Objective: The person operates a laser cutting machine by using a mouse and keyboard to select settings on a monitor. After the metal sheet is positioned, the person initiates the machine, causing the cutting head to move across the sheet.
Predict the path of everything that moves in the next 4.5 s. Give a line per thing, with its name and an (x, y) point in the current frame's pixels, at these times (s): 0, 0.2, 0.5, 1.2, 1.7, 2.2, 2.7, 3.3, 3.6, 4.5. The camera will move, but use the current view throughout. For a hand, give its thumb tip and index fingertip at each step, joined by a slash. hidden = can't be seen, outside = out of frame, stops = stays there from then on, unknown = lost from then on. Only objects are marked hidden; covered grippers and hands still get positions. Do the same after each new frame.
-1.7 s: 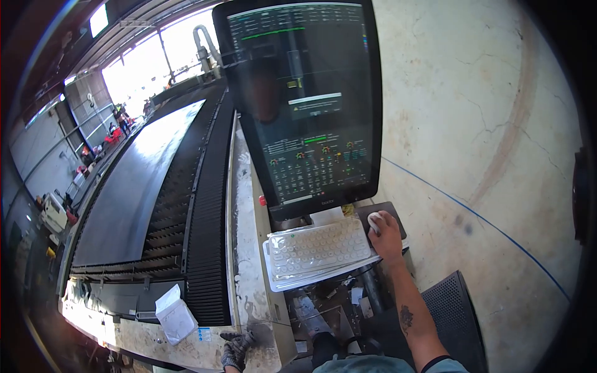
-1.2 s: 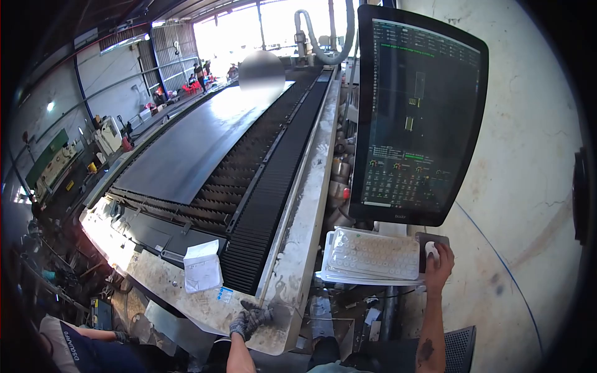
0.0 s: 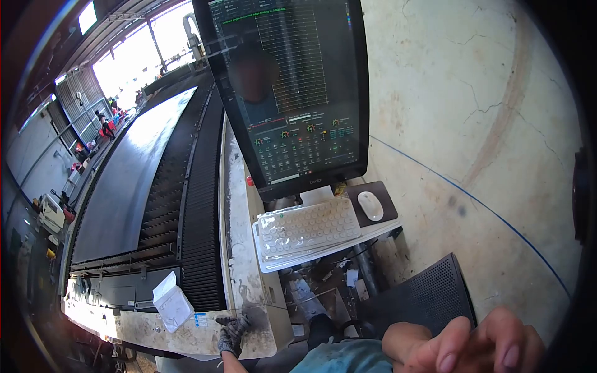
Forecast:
left hand: (236, 330)/(229, 319) (236, 327)/(237, 320) (238, 327)/(239, 323) (231, 325)/(239, 321) (224, 327)/(236, 331) (222, 329)/(233, 324) (230, 322)/(241, 316) (225, 325)/(235, 320) stops

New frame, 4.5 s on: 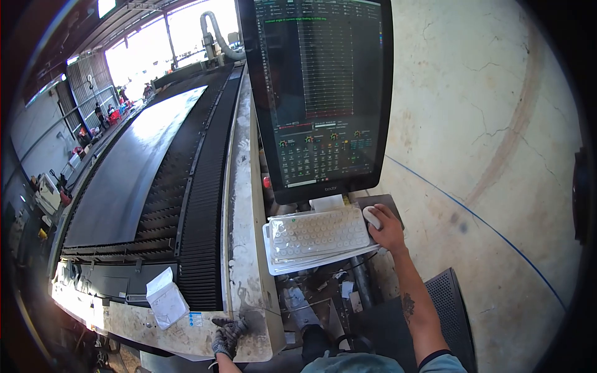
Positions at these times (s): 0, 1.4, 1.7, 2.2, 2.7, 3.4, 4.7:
left hand: (221, 328)/(227, 323) (222, 326)/(232, 322) (220, 325)/(231, 320) (218, 328)/(228, 324) (229, 340)/(233, 328) (231, 326)/(235, 323) (220, 328)/(230, 331)

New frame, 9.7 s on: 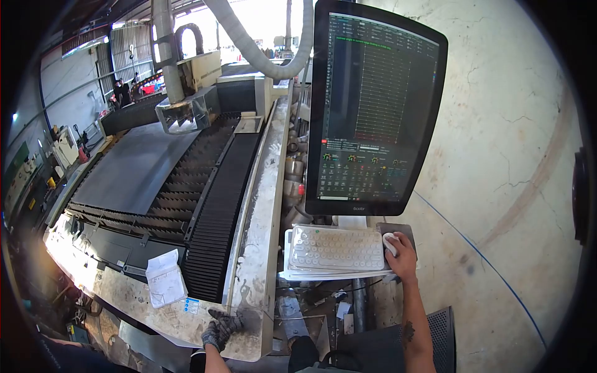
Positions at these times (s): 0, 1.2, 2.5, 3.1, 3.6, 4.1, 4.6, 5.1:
right hand: (389, 252)/(389, 238) (389, 253)/(389, 238) (389, 252)/(389, 239) (391, 252)/(391, 238) (391, 252)/(392, 239) (391, 251)/(392, 238) (354, 257)/(359, 244) (307, 255)/(319, 238)

